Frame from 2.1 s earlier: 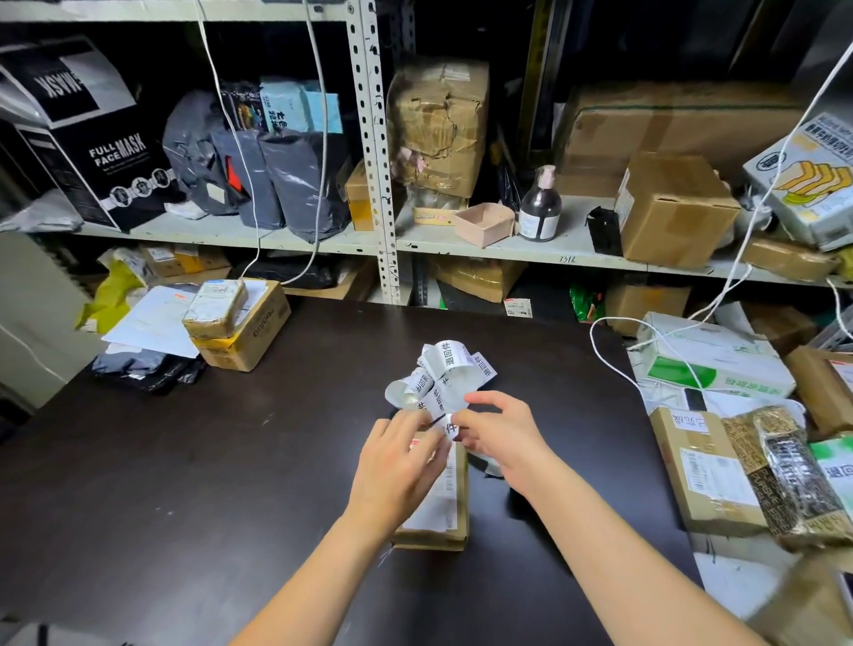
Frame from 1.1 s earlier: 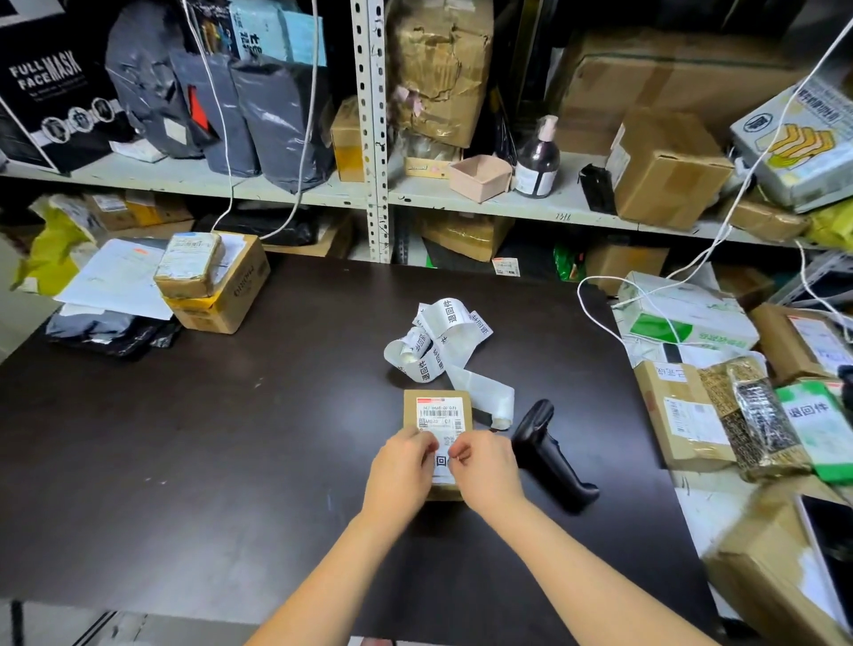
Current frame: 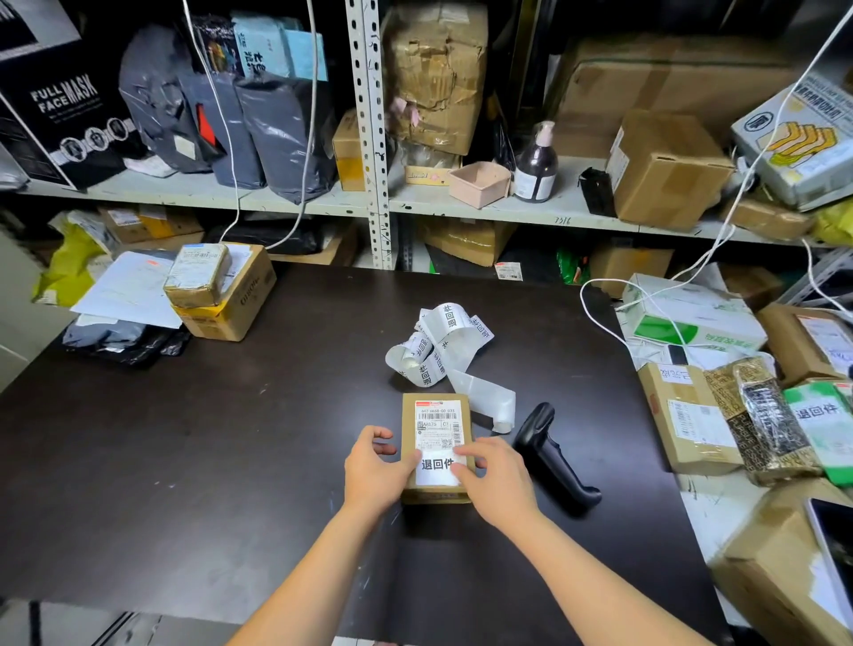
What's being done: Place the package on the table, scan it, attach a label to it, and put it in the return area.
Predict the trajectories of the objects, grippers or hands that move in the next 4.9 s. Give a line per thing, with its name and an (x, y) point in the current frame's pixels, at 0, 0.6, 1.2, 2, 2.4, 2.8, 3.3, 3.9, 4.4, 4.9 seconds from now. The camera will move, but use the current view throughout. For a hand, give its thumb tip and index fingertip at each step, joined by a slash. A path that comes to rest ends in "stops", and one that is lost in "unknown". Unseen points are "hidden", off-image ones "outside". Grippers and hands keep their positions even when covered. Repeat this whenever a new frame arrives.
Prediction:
brown cardboard box with red-marked shipping label: (437, 446) (412, 431) outside outside outside outside outside outside outside hidden
white return sticker with black characters: (439, 466) (416, 454) outside outside outside outside outside outside outside hidden
left hand: (418, 450)/(394, 439) (394, 442)/(383, 416) outside outside outside outside outside outside outside outside
right hand: (453, 464)/(455, 445) (433, 452)/(435, 414) outside/(123, 608) outside outside outside outside outside outside outside

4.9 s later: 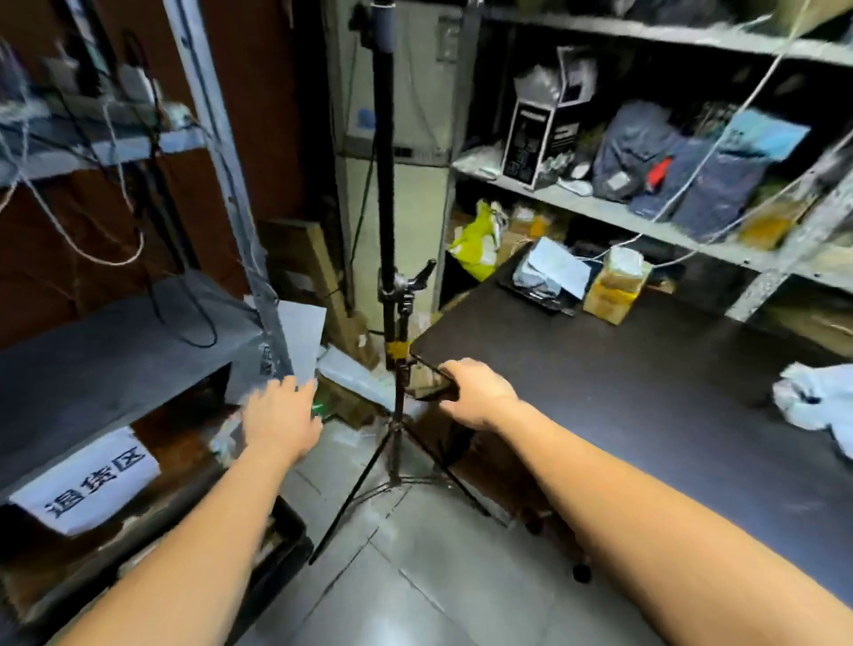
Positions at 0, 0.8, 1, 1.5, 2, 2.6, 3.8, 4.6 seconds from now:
small taped box with blue-marked shipping label: (624, 268) (624, 268) (624, 268) (624, 268) (641, 263) (801, 404) outside outside
left hand: (322, 411)/(313, 378) (648, 385)/(633, 352) (639, 352)/(626, 326) (619, 279)/(597, 266) (634, 268)/(628, 262) (801, 424)/(779, 411) outside/(827, 472) outside/(831, 468)
right hand: (442, 402)/(442, 367) (755, 415)/(753, 385) (734, 380)/(735, 355) (650, 288)/(657, 282) (647, 277)/(642, 274) (819, 431)/(806, 413) outside outside

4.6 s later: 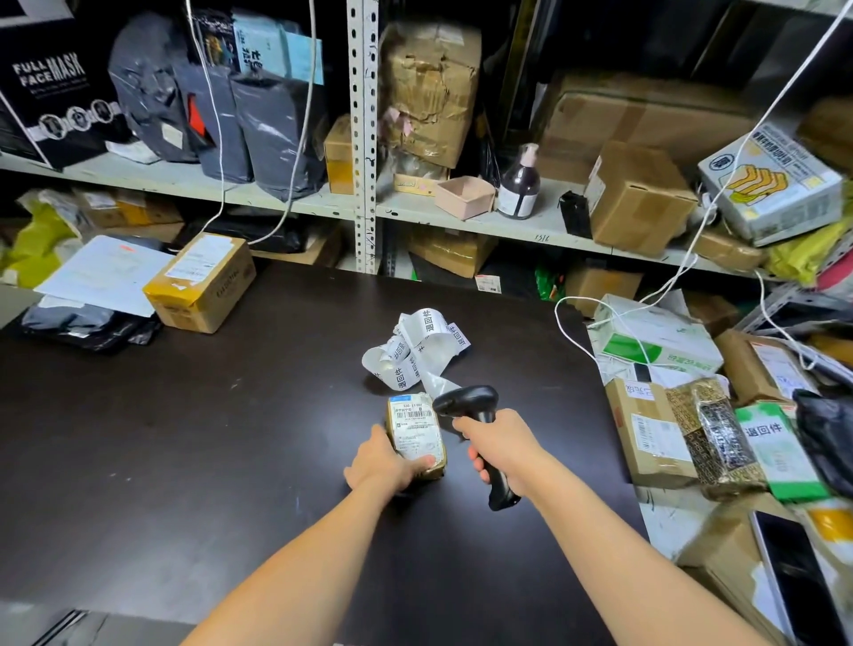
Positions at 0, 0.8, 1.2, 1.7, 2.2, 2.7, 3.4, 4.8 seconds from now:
black handheld barcode scanner: (480, 429) (521, 432) stops
curled strip of white return labels: (418, 349) (418, 349) (418, 349) (421, 349) (429, 360) (433, 369) (446, 361) (436, 356)
white return sticker with black characters: hidden hidden hidden hidden hidden hidden (445, 353) (427, 344)
left hand: (435, 458)/(392, 443) (404, 410)/(377, 405) (413, 419)/(389, 405) (410, 421)/(379, 404) (434, 355)/(436, 369) (447, 388)/(461, 386) (463, 351)/(454, 343) (423, 351)/(423, 355)
right hand: (459, 421)/(467, 438) (503, 454)/(522, 444) (467, 392)/(476, 376) (439, 385)/(448, 383) (459, 402)/(454, 408) (460, 372)/(453, 381) (463, 355)/(461, 358) (436, 339)/(445, 335)

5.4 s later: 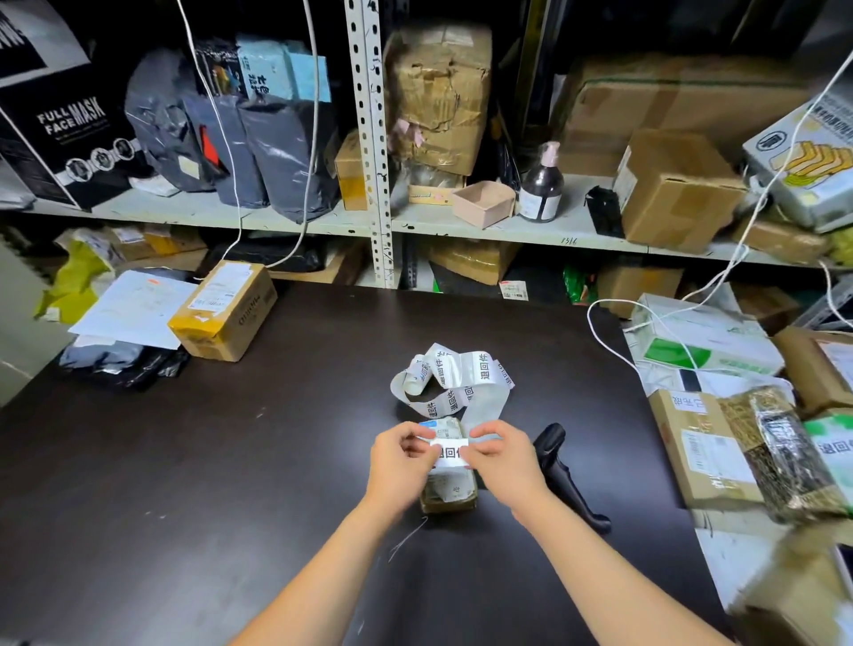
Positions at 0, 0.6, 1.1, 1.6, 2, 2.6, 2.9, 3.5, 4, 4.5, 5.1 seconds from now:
small taped box with blue-marked shipping label: (448, 469) (448, 469) (438, 461) (444, 466) (354, 485) outside outside outside outside outside outside
white return sticker with black characters: (449, 453) (448, 476) (448, 478) (446, 478) (362, 491) outside outside outside outside outside outside
left hand: (435, 452)/(436, 443) (436, 471)/(437, 472) (441, 473)/(416, 451) (434, 487)/(437, 467) (352, 504)/(350, 469) outside outside outside outside outside outside
right hand: (465, 455)/(470, 442) (465, 474)/(457, 478) (467, 472)/(470, 462) (464, 476)/(457, 467) (379, 489)/(374, 473) outside outside outside outside outside outside

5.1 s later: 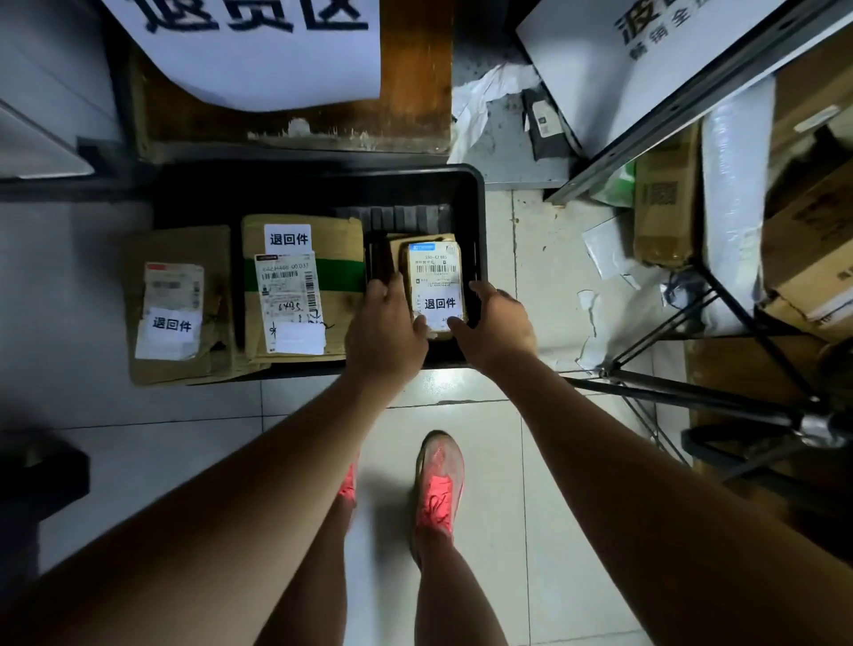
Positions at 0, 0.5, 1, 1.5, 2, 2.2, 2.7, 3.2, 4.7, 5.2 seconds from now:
small taped box with blue-marked shipping label: (435, 285) (576, 338) (576, 338) hidden hidden hidden hidden hidden hidden hidden
white return sticker with black characters: (439, 305) (562, 359) hidden hidden hidden hidden hidden hidden hidden hidden
left hand: (421, 313)/(397, 273) (448, 298)/(436, 184) unknown
right hand: (454, 320)/(470, 289) (621, 341)/(631, 254) unknown

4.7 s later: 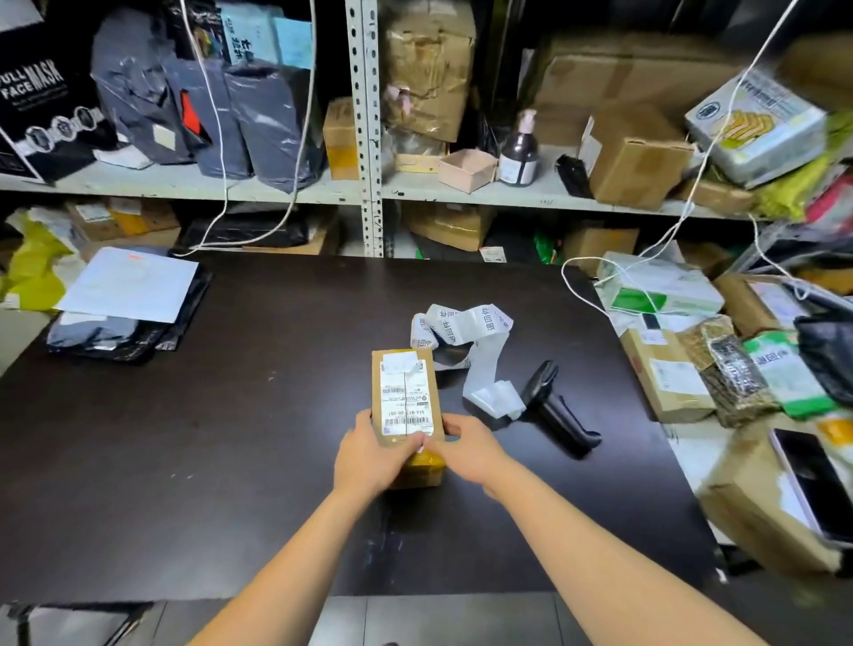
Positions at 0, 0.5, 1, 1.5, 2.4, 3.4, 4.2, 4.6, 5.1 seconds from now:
cardboard box with yellow tape: (407, 413) (413, 413) (412, 414) (410, 415) (417, 428) (433, 416) stops
black handheld barcode scanner: (557, 408) (550, 397) (544, 392) (472, 364) (482, 371) (553, 390) (557, 410) stops
left hand: (422, 433)/(382, 413) (429, 435)/(390, 426) (428, 435)/(397, 424) (442, 444)/(383, 426) (388, 462)/(380, 393) (455, 366)/(453, 351) (446, 347)/(450, 335) (474, 318)/(469, 324) (465, 320)/(471, 321)
right hand: (419, 437)/(418, 417) (537, 423)/(557, 402) (549, 405)/(557, 395) (481, 382)/(483, 375) (499, 388)/(489, 378) (535, 407)/(569, 380) (485, 336)/(481, 338) (469, 311)/(461, 311) (469, 318)/(460, 318)

